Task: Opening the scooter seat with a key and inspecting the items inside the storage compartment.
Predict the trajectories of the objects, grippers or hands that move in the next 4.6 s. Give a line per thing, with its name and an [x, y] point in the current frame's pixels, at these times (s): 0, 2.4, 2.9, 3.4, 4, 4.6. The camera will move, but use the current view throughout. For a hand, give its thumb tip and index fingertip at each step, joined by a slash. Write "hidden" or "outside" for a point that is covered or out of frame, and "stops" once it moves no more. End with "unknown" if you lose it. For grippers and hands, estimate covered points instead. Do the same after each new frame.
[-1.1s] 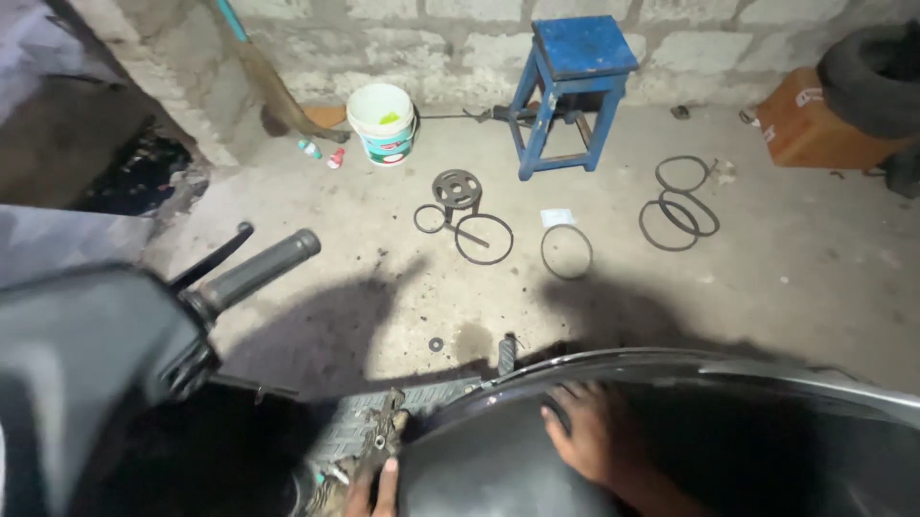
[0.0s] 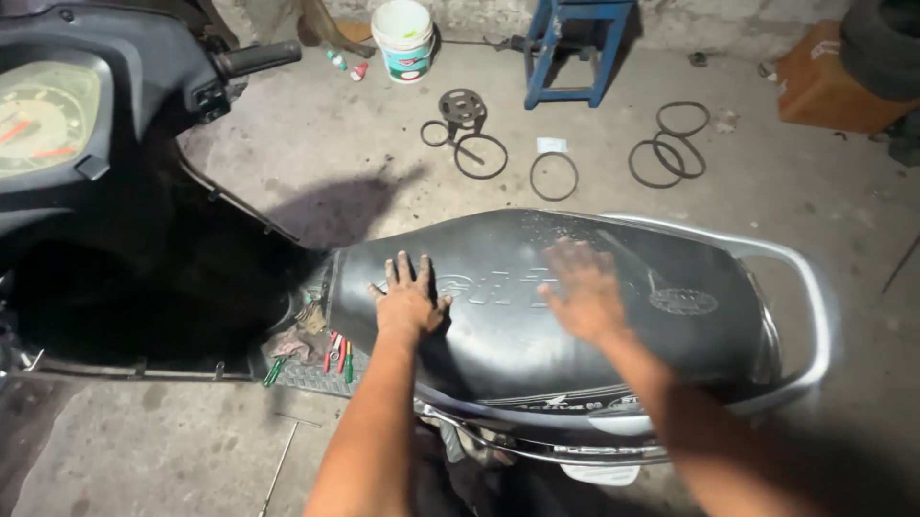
black scooter seat: [543, 309] hidden hidden [212, 118] [192, 182] [192, 182]
right hand: [543, 290]/[553, 248] [532, 355]/[530, 352] [533, 353]/[533, 349] [551, 364]/[537, 333] [542, 346]/[540, 345] [423, 309]/[415, 308]

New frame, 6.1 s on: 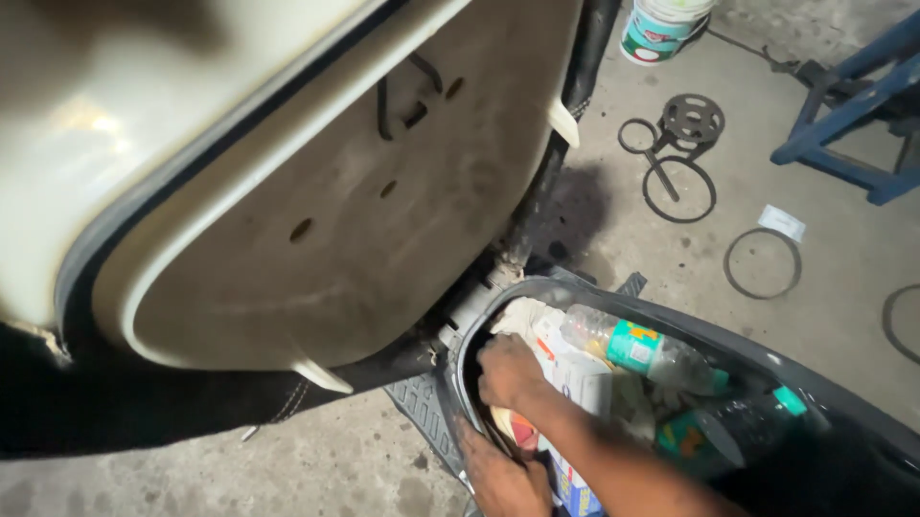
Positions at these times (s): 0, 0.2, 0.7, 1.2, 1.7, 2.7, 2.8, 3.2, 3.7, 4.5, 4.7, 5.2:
black scooter seat: [237, 180] [237, 180] [237, 180] [237, 180] [237, 180] [237, 180] [237, 180] [237, 180] [237, 180] [279, 5] [319, 29] [225, 48]
left hand: [526, 444]/[456, 412] [525, 447]/[457, 412] [521, 449]/[457, 415] [522, 451]/[460, 417] [526, 455]/[451, 429] [535, 492]/[479, 471] [534, 491]/[478, 471] [532, 484]/[478, 466] [526, 476]/[476, 462] [325, 325]/[309, 320] [344, 357]/[322, 353] [316, 340]/[299, 327]
right hand: [492, 378]/[496, 367] [491, 381]/[496, 371] [497, 381]/[497, 371] [508, 337]/[499, 331] [819, 481]/[818, 464] [834, 463]/[831, 444] [826, 455]/[831, 443] [821, 465]/[833, 451] [806, 467]/[805, 449] [790, 439]/[783, 432] [787, 462]/[784, 449] [778, 439]/[783, 433]

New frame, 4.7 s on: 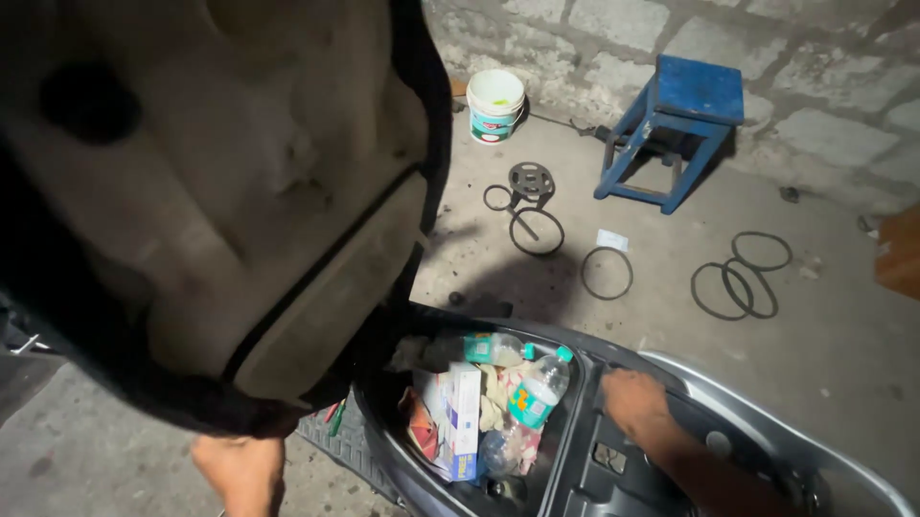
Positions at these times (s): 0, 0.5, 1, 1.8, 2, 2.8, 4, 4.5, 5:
black scooter seat: [230, 201] [157, 229] [172, 266] stops
left hand: [277, 407]/[258, 409] [252, 400]/[236, 394] [416, 436]/[388, 444] [450, 462]/[384, 449] [453, 466]/[384, 451] [439, 462]/[419, 450] [437, 451]/[423, 445] stops
right hand: [616, 401]/[616, 394] [609, 388]/[615, 384] [612, 376]/[613, 369] [609, 375]/[619, 368] [610, 369]/[620, 369] [613, 373]/[628, 372] [613, 364]/[631, 368] [615, 370]/[631, 374] [615, 369]/[626, 356]

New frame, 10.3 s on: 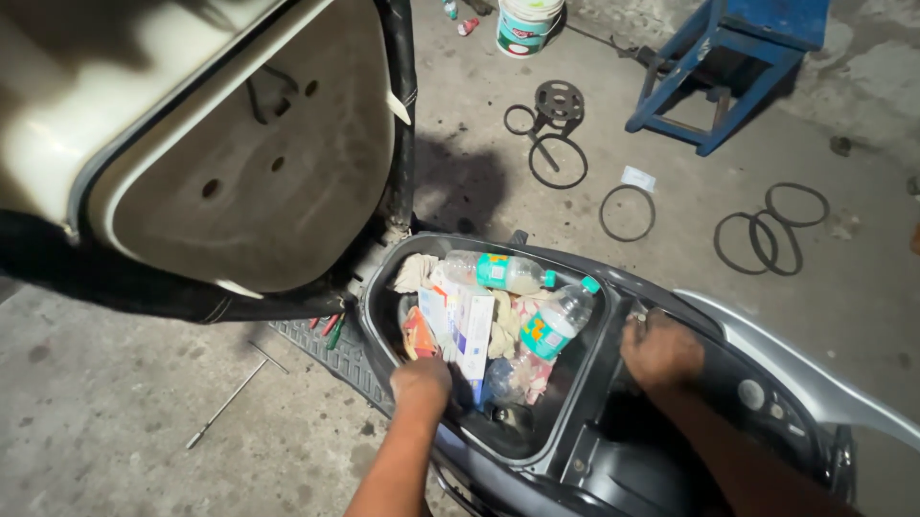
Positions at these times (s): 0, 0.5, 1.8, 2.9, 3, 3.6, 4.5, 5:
white and blue carton: [474, 346] [474, 346] [513, 320] [474, 334] stops
orange and red rag: [418, 335] hidden [454, 370] [425, 337] stops
cream cloth rag: [417, 273] [417, 273] [417, 273] [417, 273] [417, 273] [417, 273] [417, 273] [424, 246]
left hand: [433, 384]/[426, 381] [429, 317]/[414, 276] [495, 334]/[490, 332] [427, 311]/[419, 300] [427, 312]/[419, 301] [396, 326]/[350, 324] [393, 329]/[352, 321] [387, 329]/[358, 322]
right hand: [632, 320]/[653, 321] [635, 330]/[654, 337] [634, 322]/[652, 331] [640, 317]/[657, 324] [639, 318]/[656, 324] [621, 324]/[647, 324] [409, 306]/[406, 308] [411, 284]/[405, 280]

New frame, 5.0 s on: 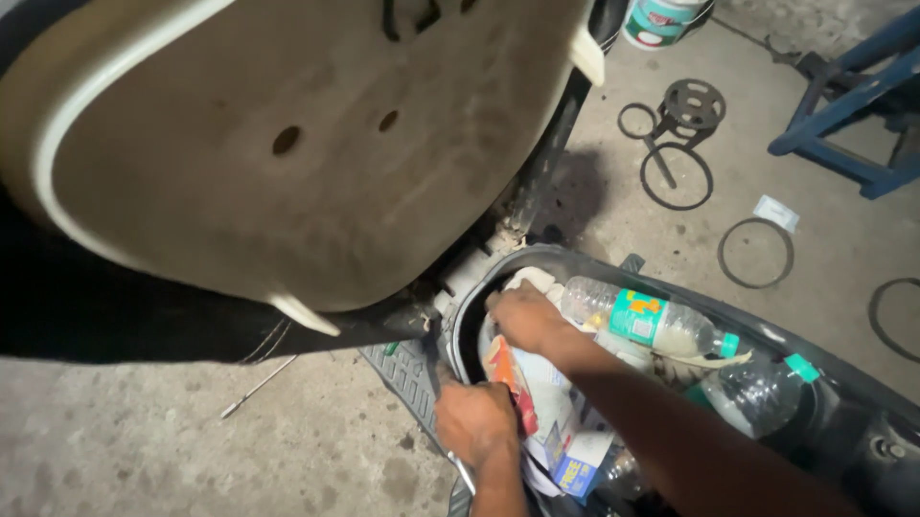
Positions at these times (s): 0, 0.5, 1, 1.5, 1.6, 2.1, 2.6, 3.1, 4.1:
right hand: [507, 323]/[499, 316] [487, 306]/[495, 300] [490, 308]/[497, 306] [490, 308]/[499, 306] [490, 307]/[498, 305] [488, 310]/[495, 307] [487, 314]/[498, 312] [488, 313]/[498, 309] [495, 303]/[502, 301]

